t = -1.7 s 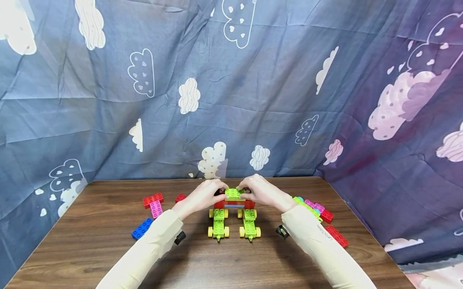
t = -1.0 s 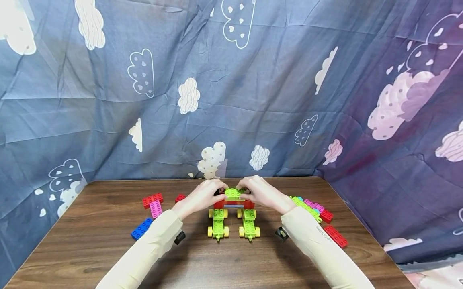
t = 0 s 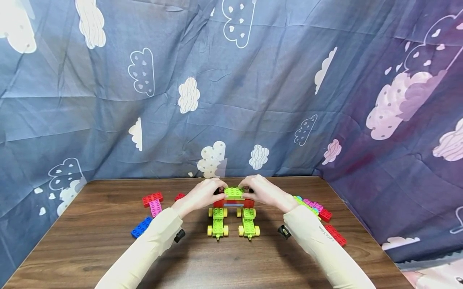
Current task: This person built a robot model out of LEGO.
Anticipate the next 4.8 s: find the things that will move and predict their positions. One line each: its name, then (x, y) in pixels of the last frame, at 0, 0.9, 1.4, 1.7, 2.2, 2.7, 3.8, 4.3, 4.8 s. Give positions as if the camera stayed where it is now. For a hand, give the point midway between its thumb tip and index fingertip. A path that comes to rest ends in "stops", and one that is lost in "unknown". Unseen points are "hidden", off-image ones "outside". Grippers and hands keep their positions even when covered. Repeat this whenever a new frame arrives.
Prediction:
blue 2x4 brick: (142, 227) (142, 227) (142, 227) (142, 227) (144, 230) (147, 231) (181, 229) (181, 230) (181, 221)
left hand: (234, 193) (206, 190) (186, 198) (174, 206) (157, 221) (155, 231) (186, 231) (183, 232) (182, 220)

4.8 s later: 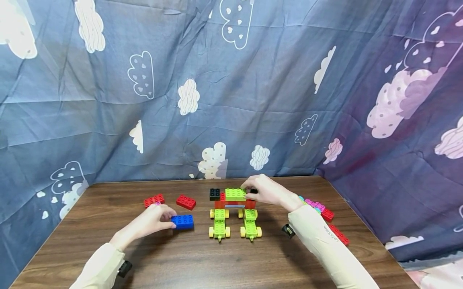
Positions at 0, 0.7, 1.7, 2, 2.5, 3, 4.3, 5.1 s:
blue 2x4 brick: (182, 222) (181, 193) (219, 182) (228, 184) (236, 186) (236, 187) stops
left hand: (183, 222) (180, 196) (220, 183) (228, 185) (236, 187) stops

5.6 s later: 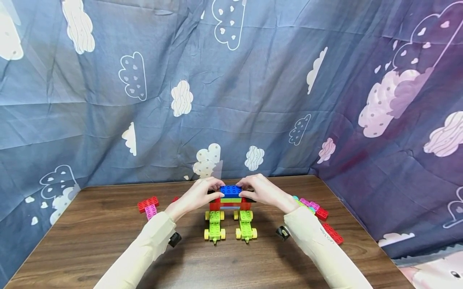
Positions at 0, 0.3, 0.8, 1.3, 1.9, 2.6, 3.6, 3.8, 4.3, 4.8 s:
blue 2x4 brick: hidden hidden hidden hidden (322, 246) (322, 246) (317, 248) (315, 246) (302, 246) (295, 245)
right hand: (245, 192) (245, 192) (245, 192) (248, 191) (267, 190) (300, 212) (314, 242) (316, 244) (304, 245) (303, 245)

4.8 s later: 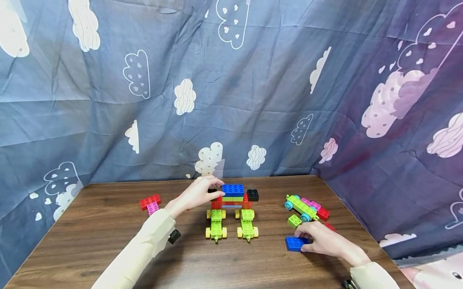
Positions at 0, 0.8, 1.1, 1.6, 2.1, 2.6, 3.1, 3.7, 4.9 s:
blue 2x4 brick: (297, 244) (285, 213) (279, 202) (267, 191) (256, 187) (245, 186) (239, 185) (236, 186) (233, 185)
right hand: (304, 245) (293, 213) (287, 203) (275, 192) (263, 188) (253, 186) (248, 185) (244, 186) (249, 185)

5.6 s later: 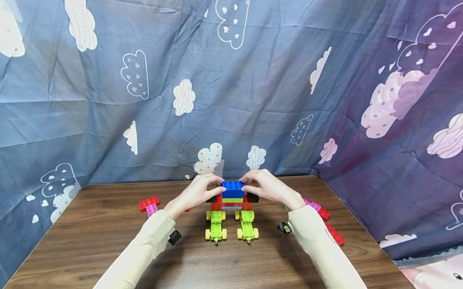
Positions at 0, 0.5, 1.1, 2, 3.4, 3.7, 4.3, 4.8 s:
red 2x4 brick: (187, 210) (187, 210) (187, 210) (187, 210) (184, 204) (183, 205) (182, 207) (182, 198)
left hand: (233, 187) (233, 187) (233, 187) (232, 187) (193, 201) (190, 204) (188, 206) (188, 198)

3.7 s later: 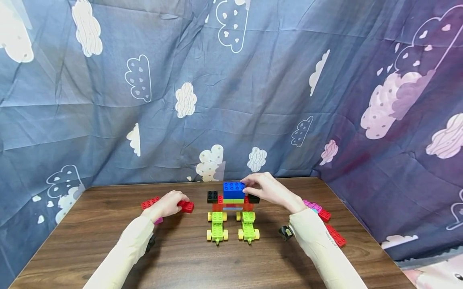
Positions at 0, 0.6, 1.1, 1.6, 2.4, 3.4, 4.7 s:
red 2x4 brick: (185, 206) (184, 207) (184, 199) (182, 188) (203, 178) (220, 181) (224, 182)
left hand: (192, 204) (190, 207) (189, 199) (187, 188) (207, 179) (225, 181) (230, 184)

